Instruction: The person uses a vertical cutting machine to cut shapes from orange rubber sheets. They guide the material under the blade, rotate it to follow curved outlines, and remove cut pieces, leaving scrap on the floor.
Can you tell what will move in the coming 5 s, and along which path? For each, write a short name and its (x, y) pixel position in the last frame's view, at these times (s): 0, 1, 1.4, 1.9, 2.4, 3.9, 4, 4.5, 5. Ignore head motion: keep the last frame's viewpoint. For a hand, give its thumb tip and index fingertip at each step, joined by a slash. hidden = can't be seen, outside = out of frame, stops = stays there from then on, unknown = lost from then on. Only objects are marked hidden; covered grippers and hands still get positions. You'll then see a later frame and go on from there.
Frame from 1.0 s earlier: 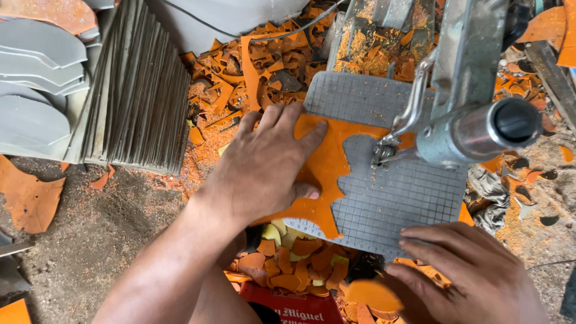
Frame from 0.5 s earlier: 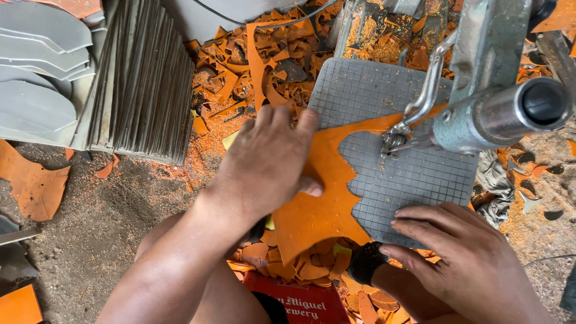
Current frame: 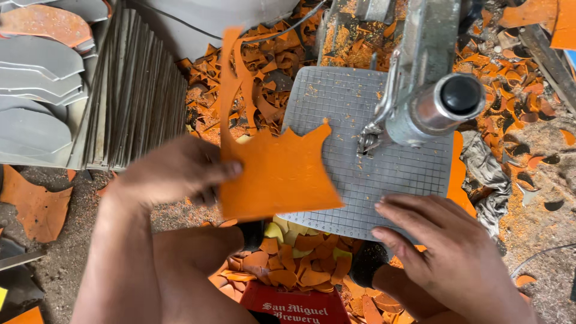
orange rubber sheet with jagged edge: (275, 176) (393, 194) (413, 186) (415, 183) (418, 192) (415, 179) (415, 179) (410, 179) (404, 180)
left hand: (234, 171)/(226, 181) (337, 224)/(341, 171) (353, 234)/(348, 171) (352, 232)/(348, 177) (344, 241)/(352, 188) (358, 234)/(360, 173) (359, 232)/(362, 171) (344, 198)/(351, 161) (343, 184)/(353, 148)
right hand: (375, 240)/(382, 212) (393, 215)/(414, 156) (401, 230)/(410, 159) (404, 223)/(420, 164) (404, 234)/(421, 167) (412, 219)/(424, 159) (413, 219)/(423, 161) (388, 212)/(411, 155) (373, 214)/(417, 165)

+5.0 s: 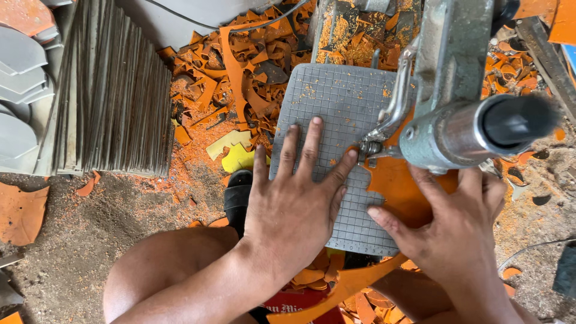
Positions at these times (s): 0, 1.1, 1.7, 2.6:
orange rubber sheet with jagged edge: (405, 185) (378, 196) (361, 202) (358, 199)
left hand: (341, 190)/(352, 151) (330, 157)/(314, 90) (363, 268)/(332, 192) (354, 253)/(332, 185)
right hand: (371, 220)/(418, 168) (359, 227)/(413, 174) (397, 246)/(391, 220) (400, 239)/(390, 216)

